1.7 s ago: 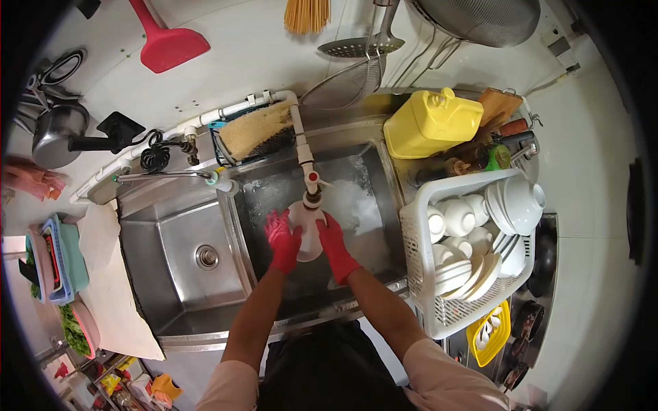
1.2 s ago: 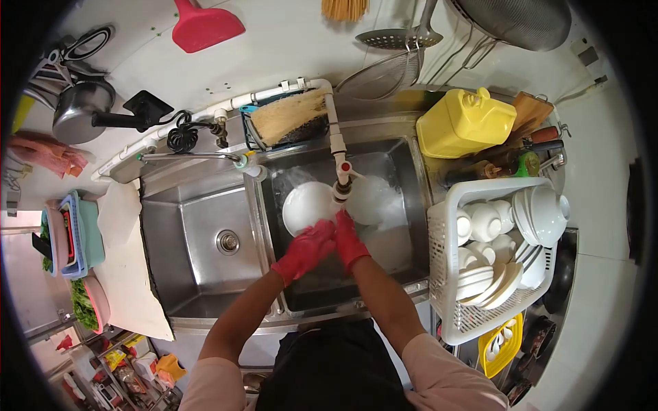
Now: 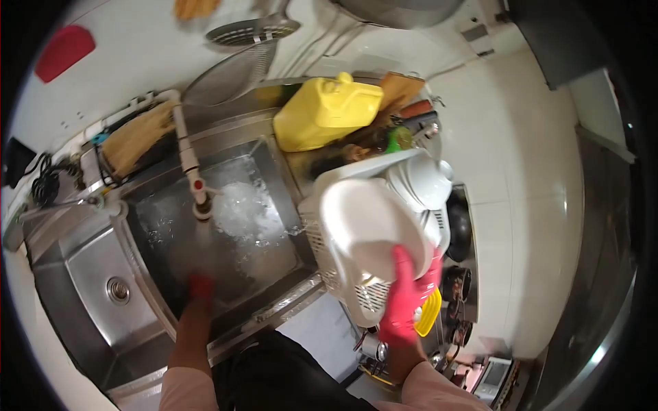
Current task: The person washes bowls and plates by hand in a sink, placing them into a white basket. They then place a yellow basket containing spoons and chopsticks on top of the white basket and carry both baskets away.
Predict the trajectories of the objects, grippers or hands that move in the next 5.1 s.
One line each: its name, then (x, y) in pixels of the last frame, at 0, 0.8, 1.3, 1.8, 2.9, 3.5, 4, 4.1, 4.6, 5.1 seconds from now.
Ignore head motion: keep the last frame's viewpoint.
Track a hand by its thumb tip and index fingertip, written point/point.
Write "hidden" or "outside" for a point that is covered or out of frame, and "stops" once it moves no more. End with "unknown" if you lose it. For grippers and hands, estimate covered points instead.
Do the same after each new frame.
white plate: (372, 228) (397, 257) (403, 255) (403, 255) (403, 255) hidden hidden hidden hidden hidden
white plate: hidden (204, 232) (193, 229) (190, 253) (426, 246) (408, 256) stops
large white plate: hidden hidden hidden hidden hidden (239, 258) (226, 253) (217, 248) (213, 233) (201, 225)
left hand: (210, 282)/(207, 278) (188, 235)/(188, 237) (188, 239)/(189, 238) (200, 245)/(193, 227) (234, 254)/(231, 253) (219, 248)/(213, 240) (206, 254)/(204, 248) (200, 254)/(197, 249) (177, 229)/(183, 225) (203, 212)/(199, 196)
right hand: (398, 256)/(418, 229) (394, 248)/(411, 234) (205, 221)/(208, 216) (212, 237)/(197, 240) (429, 260)/(440, 253) (291, 274)/(293, 253) (232, 264)/(231, 257) (222, 257)/(222, 251) (185, 255)/(183, 241) (200, 236)/(201, 223)

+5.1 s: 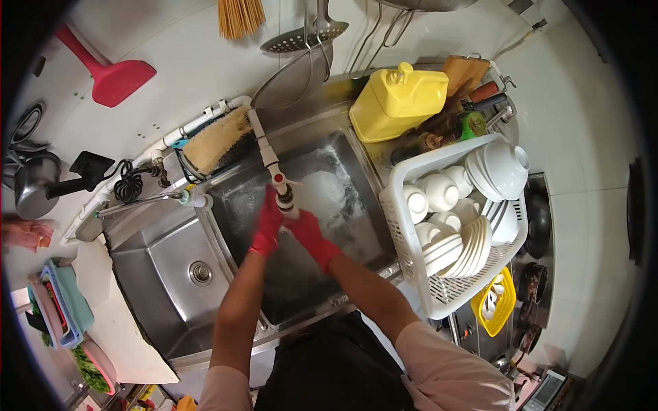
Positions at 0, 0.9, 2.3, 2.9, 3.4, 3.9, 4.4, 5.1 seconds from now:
large white plate: (285, 214) (449, 230) (446, 267) stops
small white plate: hidden hidden hidden (314, 235) (284, 237) (291, 248) (282, 252) (300, 214)
left hand: (286, 202)/(281, 187) (303, 240)/(290, 231) (305, 260)/(302, 252) (303, 246)/(299, 240) (279, 233)/(274, 226) (275, 250)/(270, 249) (267, 254)/(264, 253) (291, 233)/(283, 228)
right hand: (283, 224)/(284, 212) (470, 278)/(471, 258) (348, 263)/(346, 251) (294, 236)/(304, 238) (279, 226)/(281, 233) (318, 239)/(320, 238) (304, 262)/(304, 258) (292, 261)/(293, 260)

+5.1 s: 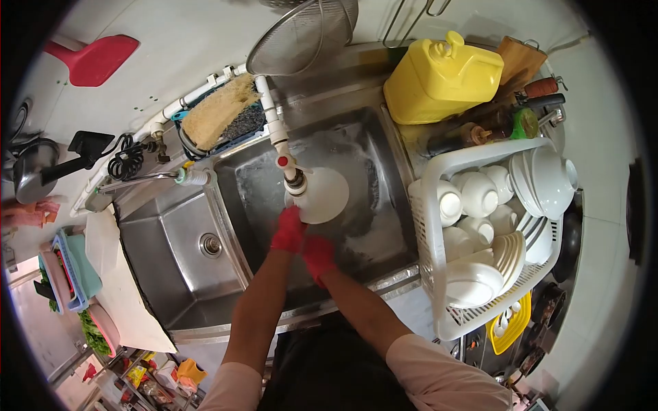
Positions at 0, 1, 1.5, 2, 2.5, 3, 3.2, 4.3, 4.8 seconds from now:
small white plate: (319, 195) (260, 219) (302, 209) (289, 240) (478, 291) (480, 283) (487, 285) (472, 291) (472, 291)
small white plate: hidden (277, 198) (338, 218) (526, 324) (537, 283) (536, 285) (536, 285) hidden hidden
left hand: (307, 215)/(299, 208) (248, 246)/(243, 230) (294, 223)/(301, 215) (263, 271)/(264, 259) (473, 353)/(501, 347) (474, 336)/(490, 336) (473, 341)/(490, 331) (284, 221)/(281, 216) (273, 208)/(269, 203)
right hand: (305, 245)/(306, 244) (294, 202)/(301, 189) (360, 227)/(359, 217) (522, 339)/(536, 340) (520, 296)/(535, 293) (515, 309)/(516, 291) (514, 310)/(528, 292) (361, 197)/(363, 200) (356, 187)/(361, 190)

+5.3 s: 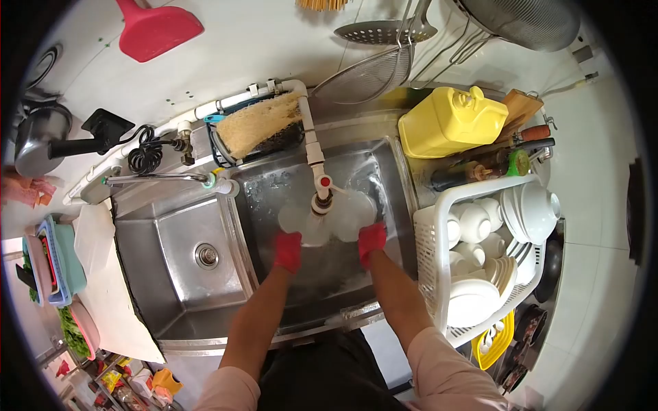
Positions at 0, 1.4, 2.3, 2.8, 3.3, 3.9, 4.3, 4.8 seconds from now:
small white plate: (351, 215) (358, 252) (305, 213) (343, 247) (392, 263) (543, 286) (516, 281) (508, 288)
small white plate: (303, 219) (314, 235) (288, 267) (292, 263) (327, 266) (545, 285) (519, 282) (513, 289)
left hand: (300, 240)/(298, 235) (296, 250)/(298, 237) (281, 278)/(272, 276) (282, 287)/(277, 277) (311, 289)/(309, 268) (512, 303)/(507, 285) (424, 290)/(421, 273) (293, 257)/(282, 251)
right hand: (367, 232)/(370, 229) (374, 261)/(379, 254) (320, 227)/(323, 216) (364, 269)/(370, 258) (436, 284)/(426, 271) (558, 299)/(577, 288) (510, 294)/(533, 283) (356, 270)/(357, 263)

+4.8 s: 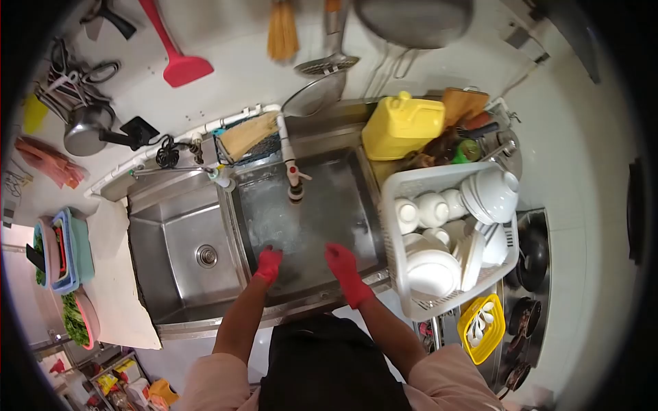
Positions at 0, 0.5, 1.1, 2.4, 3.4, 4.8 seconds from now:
small white plate: hidden hidden hidden (291, 220) (299, 217) (500, 260)
small white plate: hidden hidden hidden (258, 227) (264, 232) (504, 261)
left hand: (279, 249)/(271, 245) (276, 243)/(274, 241) (275, 242)/(272, 236) (258, 241)/(254, 231) (258, 243)/(254, 238) (398, 243)/(400, 233)
right hand: (329, 251)/(330, 246) (322, 253)/(326, 253) (321, 246)/(321, 245) (301, 230)/(298, 227) (315, 227)/(316, 218) (494, 272)/(513, 254)

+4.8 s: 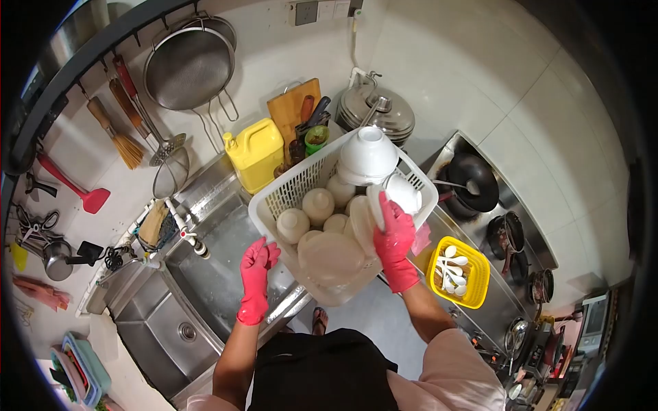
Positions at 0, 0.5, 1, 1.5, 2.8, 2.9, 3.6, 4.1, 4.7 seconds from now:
large white plate: hidden hidden hidden (246, 288) (242, 308) (241, 308) (246, 308) (249, 277) (244, 273)
left hand: (262, 248)/(265, 240) (231, 299)/(228, 297) (235, 295)/(240, 295) (232, 289)/(230, 288) (233, 297)/(238, 297) (233, 298)/(239, 299) (228, 302)/(228, 304) (232, 299)/(231, 298) (234, 298)/(232, 297)
right hand: (381, 222)/(384, 194) (295, 262)/(292, 245) (263, 278)/(265, 275) (253, 276)/(253, 269) (248, 306)/(240, 300) (248, 305)/(239, 300) (250, 298)/(250, 294) (259, 281)/(261, 277) (255, 280)/(261, 274)

